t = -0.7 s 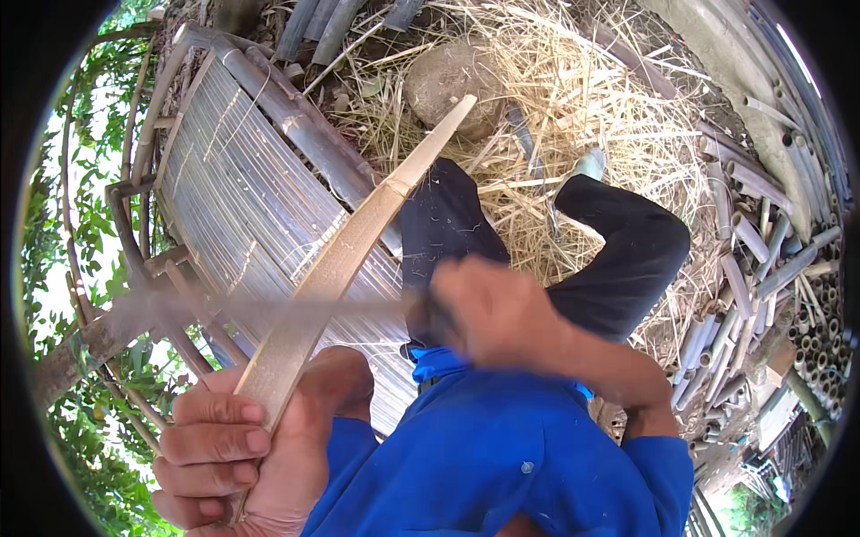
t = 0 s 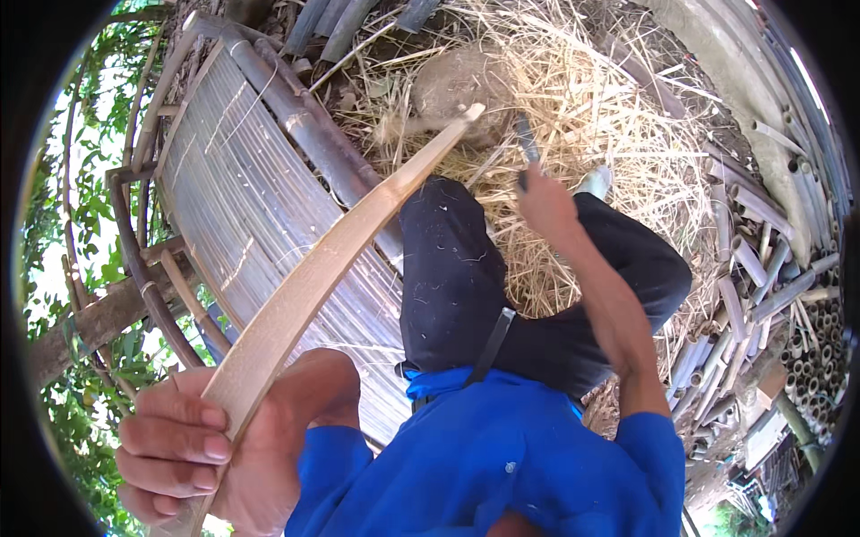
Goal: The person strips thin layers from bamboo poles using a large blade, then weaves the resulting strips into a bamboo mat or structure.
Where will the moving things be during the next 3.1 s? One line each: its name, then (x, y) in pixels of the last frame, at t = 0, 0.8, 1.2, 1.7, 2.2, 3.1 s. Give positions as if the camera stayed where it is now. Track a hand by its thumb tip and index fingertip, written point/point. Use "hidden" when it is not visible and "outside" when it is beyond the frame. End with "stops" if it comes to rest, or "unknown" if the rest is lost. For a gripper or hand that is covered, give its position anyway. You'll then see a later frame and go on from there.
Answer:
long tapered bamboo strip: (327, 268) (315, 320) (322, 292) (321, 240) (323, 202) (272, 303)
large machete with dark handle: (525, 150) (293, 265) (308, 291) (328, 214) (514, 134) (390, 216)
left hand: outside/(184, 517) outside/(192, 515) outside/(190, 508) (175, 526)/(165, 477) (106, 452)/(117, 427) outside/(176, 497)
right hand: (504, 191)/(519, 179) (424, 328)/(426, 299) (426, 308)/(429, 296) (440, 234)/(449, 221) (502, 156)/(509, 149) (432, 277)/(442, 255)

